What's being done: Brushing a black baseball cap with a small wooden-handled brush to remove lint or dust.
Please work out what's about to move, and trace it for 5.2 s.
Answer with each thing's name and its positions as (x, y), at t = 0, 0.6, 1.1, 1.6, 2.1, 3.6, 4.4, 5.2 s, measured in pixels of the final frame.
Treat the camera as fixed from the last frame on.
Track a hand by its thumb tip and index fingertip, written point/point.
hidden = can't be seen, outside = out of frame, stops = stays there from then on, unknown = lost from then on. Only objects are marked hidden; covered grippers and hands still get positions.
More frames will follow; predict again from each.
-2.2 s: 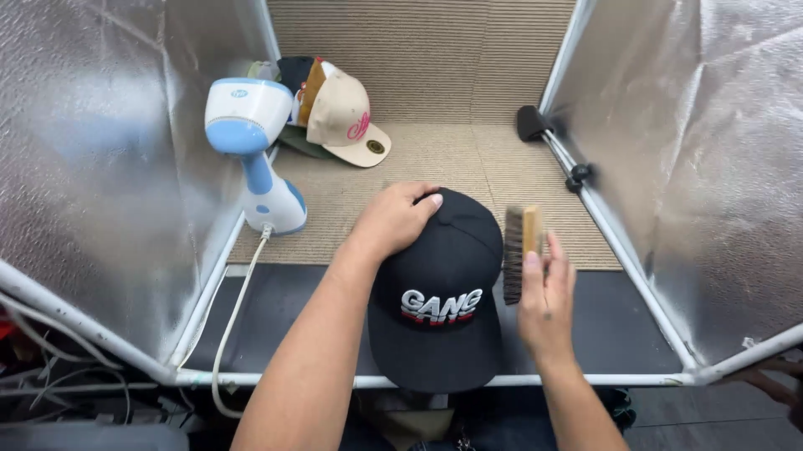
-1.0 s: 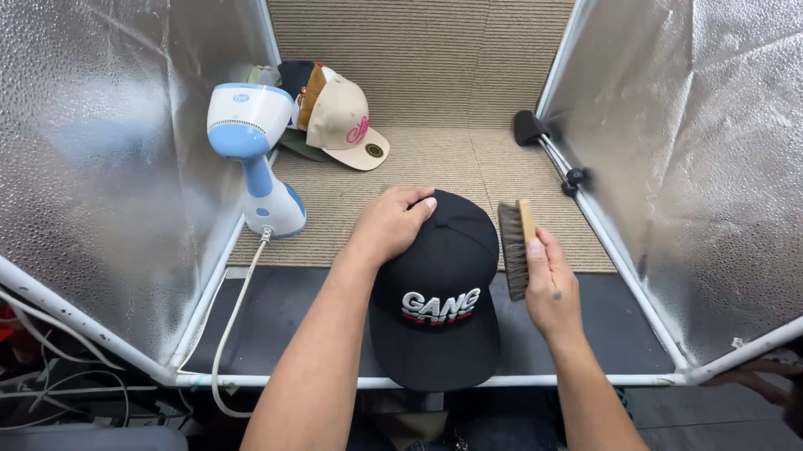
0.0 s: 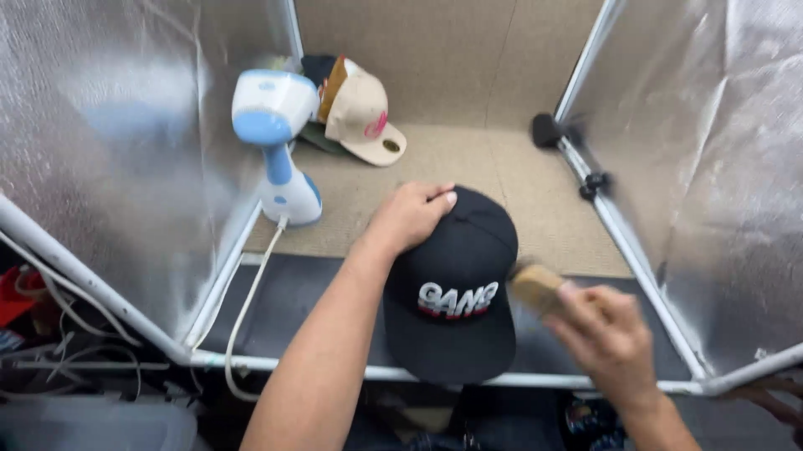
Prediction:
wooden-handled brush: (545, 291) (576, 280) (434, 331) (422, 330) (553, 316) (540, 320) (480, 336) (476, 221)
left hand: (450, 198)/(452, 189) (450, 197)/(453, 188) (449, 200)/(450, 190) (449, 198)/(451, 188) (452, 199)/(455, 189) (451, 198)/(452, 189) (449, 199)/(452, 190) (442, 193)/(437, 178)
right hand: (548, 325)/(560, 296) (562, 315)/(595, 283) (464, 342)/(473, 312) (427, 367)/(429, 335) (559, 356)/(559, 328) (542, 352)/(541, 325) (512, 359)/(515, 334) (494, 251)/(494, 222)

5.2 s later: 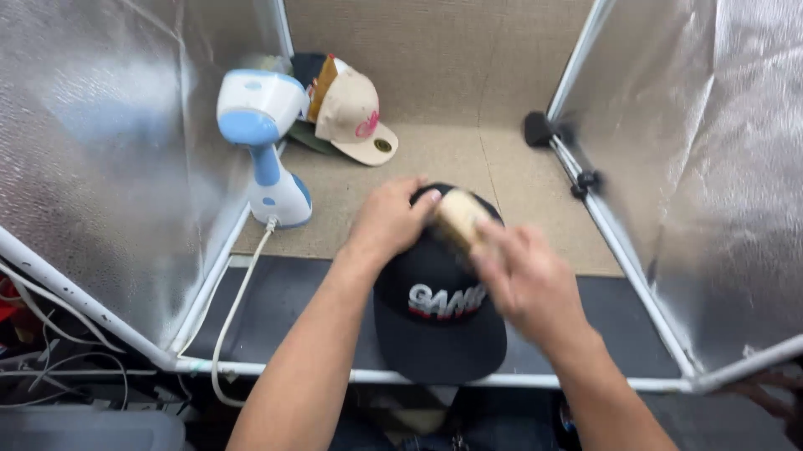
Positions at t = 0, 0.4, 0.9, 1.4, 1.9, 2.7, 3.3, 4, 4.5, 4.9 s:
wooden-handled brush: (465, 225) (513, 236) (518, 236) (453, 225) (484, 198) (459, 188) (517, 288) (481, 193) (504, 180) (472, 220)
left hand: (432, 198)/(427, 183) (451, 246)/(413, 202) (447, 245)/(394, 202) (444, 247)/(389, 205) (444, 250)/(385, 203) (445, 252)/(369, 201) (445, 248)/(381, 197) (446, 247)/(380, 195) (477, 230)/(442, 180) (446, 226)/(443, 190)
right hand: (483, 256)/(483, 226) (524, 231)/(522, 210) (529, 225)/(525, 213) (487, 227)/(480, 207) (497, 191)/(488, 182) (460, 191)/(462, 199) (531, 274)/(525, 265) (491, 188)/(482, 192) (483, 198)/(525, 168) (451, 300)/(455, 262)

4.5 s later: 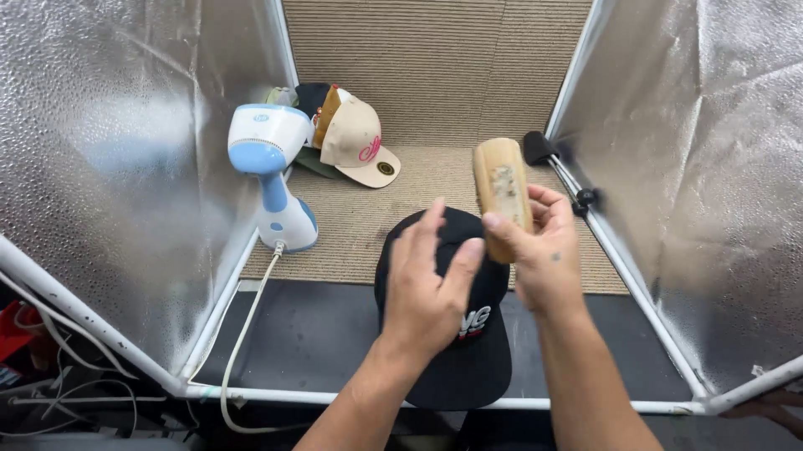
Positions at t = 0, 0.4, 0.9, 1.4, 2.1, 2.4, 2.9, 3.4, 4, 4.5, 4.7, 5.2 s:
wooden-handled brush: (502, 197) (472, 235) (413, 210) (419, 196) (418, 185) (419, 200) (401, 220) (383, 240) (377, 233) (369, 276) (367, 263) (410, 226)
left hand: (476, 246)/(441, 198) (447, 242)/(444, 207) (421, 208)/(401, 213) (425, 202)/(423, 195) (416, 205)/(415, 200) (420, 200)/(416, 200) (404, 213)/(409, 217) (385, 230)/(379, 237) (374, 241)/(367, 248) (368, 285)/(358, 265) (363, 292)/(349, 264) (416, 250)/(405, 220)
right hand: (482, 214)/(522, 184) (453, 314)/(456, 277) (437, 327)/(452, 291) stops

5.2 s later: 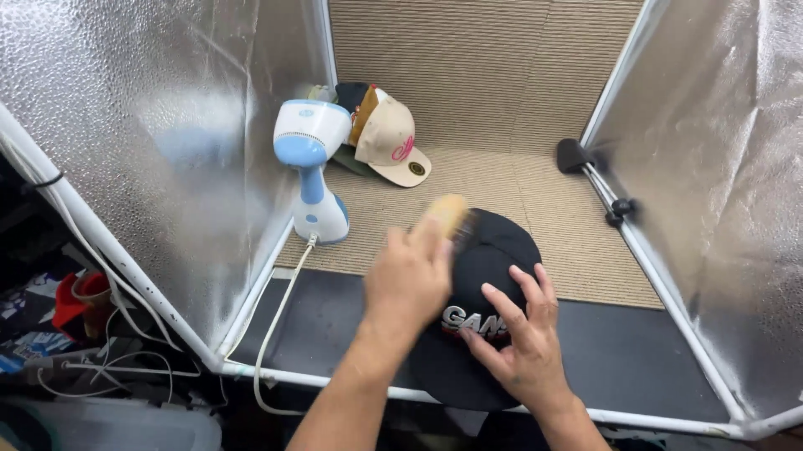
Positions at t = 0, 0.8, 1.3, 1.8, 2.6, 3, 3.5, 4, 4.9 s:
wooden-handled brush: (443, 225) (501, 209) (436, 201) (463, 186) (506, 211) (467, 192) (402, 244) (444, 210) (504, 229)
left hand: (448, 250)/(438, 220) (485, 226)/(486, 210) (430, 202)/(425, 208) (457, 205)/(454, 193) (493, 208)/(492, 203) (451, 208)/(456, 197) (416, 225)/(406, 232) (436, 208)/(426, 217) (487, 243)/(492, 218)
right hand: (466, 328)/(486, 290) (453, 325)/(477, 284) stops

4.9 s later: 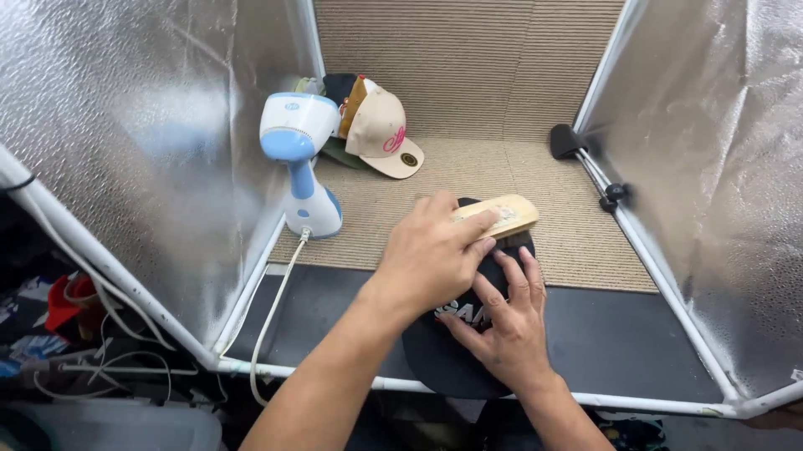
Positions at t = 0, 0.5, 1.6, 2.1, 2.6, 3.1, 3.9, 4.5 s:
wooden-handled brush: (494, 219) (404, 237) (390, 264) (388, 257) (449, 213) (441, 190) (505, 211) (457, 211)
left hand: (478, 234)/(483, 209) (399, 269)/(388, 233) (383, 276)/(369, 251) (390, 270)/(378, 246) (452, 244)/(447, 210) (439, 213)/(434, 200) (480, 219)/(491, 203) (448, 241)/(449, 214)

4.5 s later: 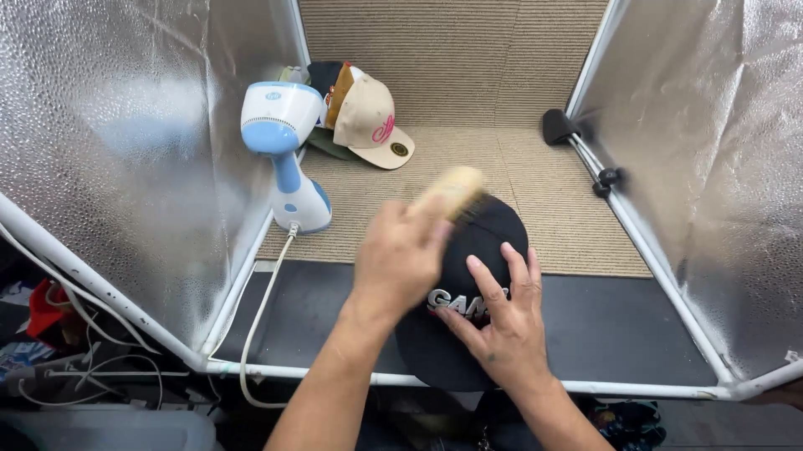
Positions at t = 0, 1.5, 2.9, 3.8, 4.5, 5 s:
wooden-handled brush: (448, 198) (525, 220) (367, 256) (539, 233) (543, 234) (540, 268)
left hand: (439, 230)/(439, 202) (496, 228)/(496, 213) (370, 287)/(359, 259) (494, 294)/(480, 266) (487, 288)/(479, 261) (444, 194)/(447, 183)
right hand: (443, 308)/(473, 260) (443, 305)/(475, 258) (453, 306)/(479, 253) (499, 202)/(518, 218) (519, 208)/(528, 220) (552, 247)/(544, 235)

